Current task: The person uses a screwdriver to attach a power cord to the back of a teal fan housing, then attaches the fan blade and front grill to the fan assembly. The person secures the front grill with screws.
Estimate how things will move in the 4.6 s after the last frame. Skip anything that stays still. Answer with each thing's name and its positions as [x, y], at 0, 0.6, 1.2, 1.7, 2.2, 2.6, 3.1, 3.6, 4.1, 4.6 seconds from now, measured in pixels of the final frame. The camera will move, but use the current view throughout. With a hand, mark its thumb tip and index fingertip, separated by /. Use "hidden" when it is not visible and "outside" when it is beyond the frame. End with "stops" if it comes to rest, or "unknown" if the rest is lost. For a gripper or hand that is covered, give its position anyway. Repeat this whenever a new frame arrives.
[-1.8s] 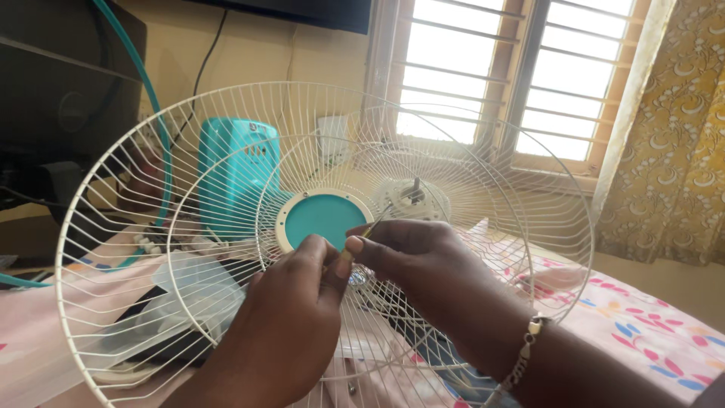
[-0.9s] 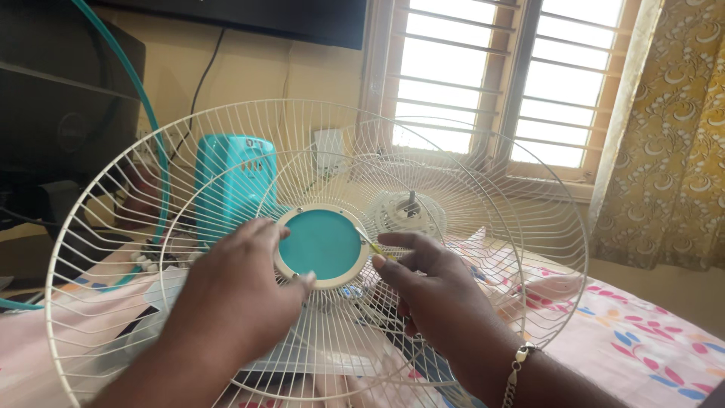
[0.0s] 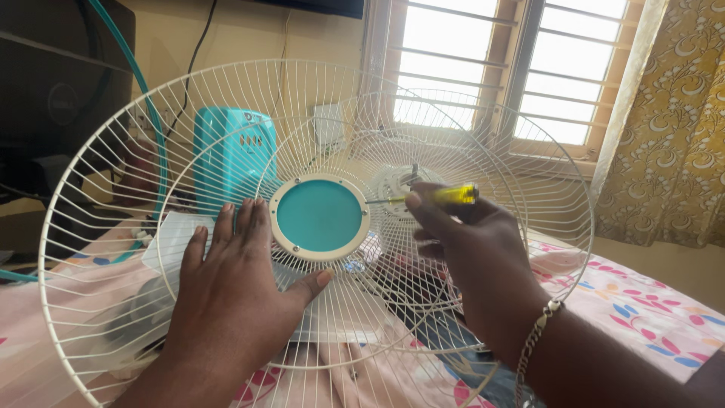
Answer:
yellow-handled screwdriver: [436, 196] [413, 174] [395, 169] [379, 162] [374, 165] [380, 161] [383, 161] [378, 165] [370, 168] [361, 169]
left hand: [325, 274]/[254, 199] [326, 277]/[260, 199] [327, 275]/[258, 200] [328, 275]/[259, 200] [325, 276]/[257, 199] [324, 276]/[258, 202] [325, 275]/[258, 201] [338, 209]/[299, 155] [375, 135]/[393, 129] [373, 138]/[368, 130]
right hand: [414, 204]/[414, 201] [402, 184]/[399, 177] [384, 184]/[382, 174] [366, 177]/[374, 144] [364, 183]/[365, 180] [369, 178]/[365, 171] [376, 178]/[365, 177] [376, 179]/[360, 176] [372, 180]/[352, 180] [359, 178]/[361, 164]

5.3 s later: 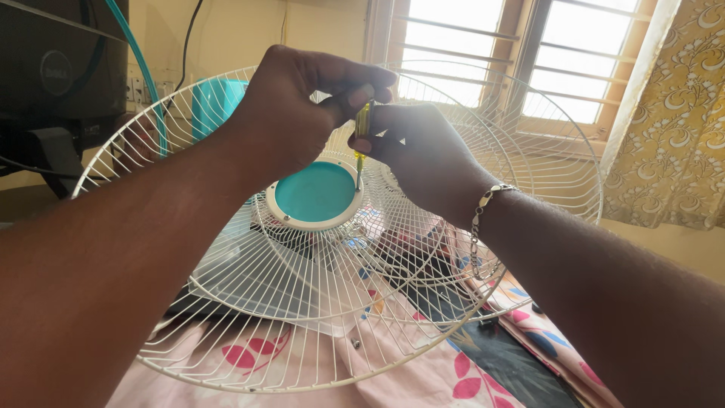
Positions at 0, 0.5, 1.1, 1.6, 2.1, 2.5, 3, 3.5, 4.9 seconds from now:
left hand: [368, 97]/[388, 84] [378, 114]/[352, 102] [373, 103]/[371, 93] [377, 103]/[356, 99] [370, 101]/[358, 96] [369, 85]/[369, 79] [369, 101]/[350, 98] [373, 89]/[374, 89] [364, 116]/[367, 97]
right hand: [355, 150]/[361, 142] [355, 148]/[362, 140] [361, 143]/[358, 140] [358, 143]/[361, 133] [356, 146]/[364, 131] [366, 135]/[364, 126] [369, 139]/[362, 120] [367, 138]/[363, 129] [356, 152]/[363, 152]

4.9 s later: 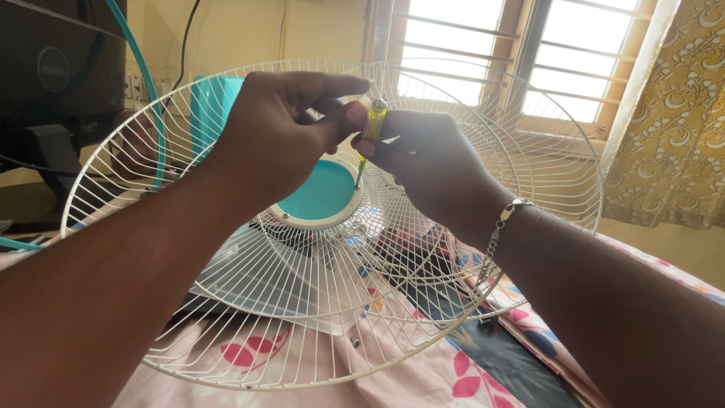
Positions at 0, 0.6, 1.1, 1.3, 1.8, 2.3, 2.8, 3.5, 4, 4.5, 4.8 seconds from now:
yellow-handled screwdriver: [369, 138] [384, 178] [375, 233] [367, 247] [379, 219] [388, 209] [392, 205] [414, 185] stops
left hand: [363, 113]/[366, 94] [339, 199]/[323, 180] [339, 217]/[324, 203] [337, 217]/[325, 209] [337, 221]/[323, 213] [337, 219]/[324, 212] [345, 215]/[333, 194] [362, 191]/[349, 193] [340, 183]/[334, 175] [335, 181]/[334, 177] [354, 185]/[337, 200]
right hand: [355, 150]/[362, 150] [366, 196]/[362, 179] [367, 243]/[359, 220] [374, 245]/[357, 231] [370, 225]/[363, 210] [368, 221]/[361, 194] [381, 214]/[374, 191] [403, 195]/[395, 177] [398, 197]/[392, 175] [393, 196]/[387, 175] [392, 199]/[387, 177]

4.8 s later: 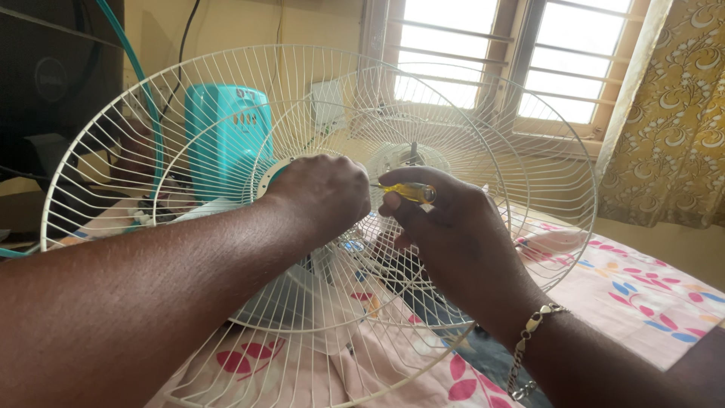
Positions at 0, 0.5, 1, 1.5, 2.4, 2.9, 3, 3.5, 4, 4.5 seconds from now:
yellow-handled screwdriver: [406, 192] [407, 190] [409, 186] [421, 187] [480, 149] [422, 205] [420, 209] [414, 207] [411, 208] [408, 207]
white wire fan grill with teal centre: [307, 190] [307, 190] [306, 190] [314, 202] [371, 211] [370, 216] stops
left hand: [352, 192]/[335, 206] [353, 171]/[337, 193] [245, 176]/[240, 159] [246, 179]/[261, 178] [350, 210]/[356, 210] [337, 224]/[347, 214] [327, 224]/[344, 213] stops
right hand: [389, 206]/[384, 184] [391, 201]/[384, 182] [393, 195]/[386, 183] [414, 204]/[403, 185] [476, 166]/[463, 147] [426, 208]/[409, 203] [422, 213]/[407, 203] [414, 217]/[403, 207] stops

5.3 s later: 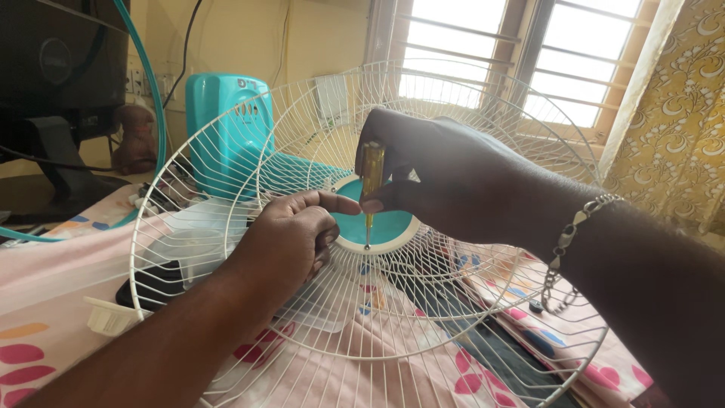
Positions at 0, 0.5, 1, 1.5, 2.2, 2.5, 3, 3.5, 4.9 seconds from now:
left hand: [330, 223]/[354, 211] [366, 225]/[366, 219] [376, 230]/[366, 227] [372, 235]/[370, 223] [374, 232]/[377, 225] [374, 234]/[370, 231] stops
right hand: [368, 200]/[367, 150] [369, 190]/[368, 161] [353, 160]/[353, 144] [358, 169]/[361, 157] [356, 161]/[325, 142] [355, 164]/[346, 140] [378, 155]/[358, 134] [376, 173]/[363, 138] [374, 172]/[370, 146]

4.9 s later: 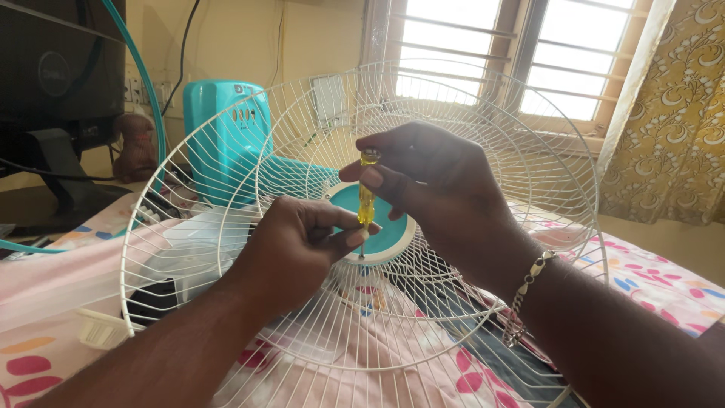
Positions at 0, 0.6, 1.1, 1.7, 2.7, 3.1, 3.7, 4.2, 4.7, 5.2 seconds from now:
yellow-handled screwdriver: [366, 202] [367, 199] [374, 203] [367, 200] [372, 192] [394, 178] [428, 157] [430, 156] [430, 158] [416, 160]
left hand: [367, 239]/[372, 232] [368, 237]/[373, 227] [372, 246]/[370, 234] [372, 242]/[371, 235] [362, 265]/[371, 250] [363, 264]/[368, 254] [358, 256]/[363, 250] [363, 247]/[350, 240] [372, 245]/[356, 252] [329, 185]/[323, 208]
right hand: [368, 176]/[364, 150] [380, 161]/[355, 148] [361, 182]/[356, 151] [374, 173]/[350, 141] [384, 162]/[358, 129] [407, 148]/[396, 109] [452, 127]/[449, 83] [454, 125]/[448, 85] [457, 124]/[447, 85] [434, 135]/[431, 100]

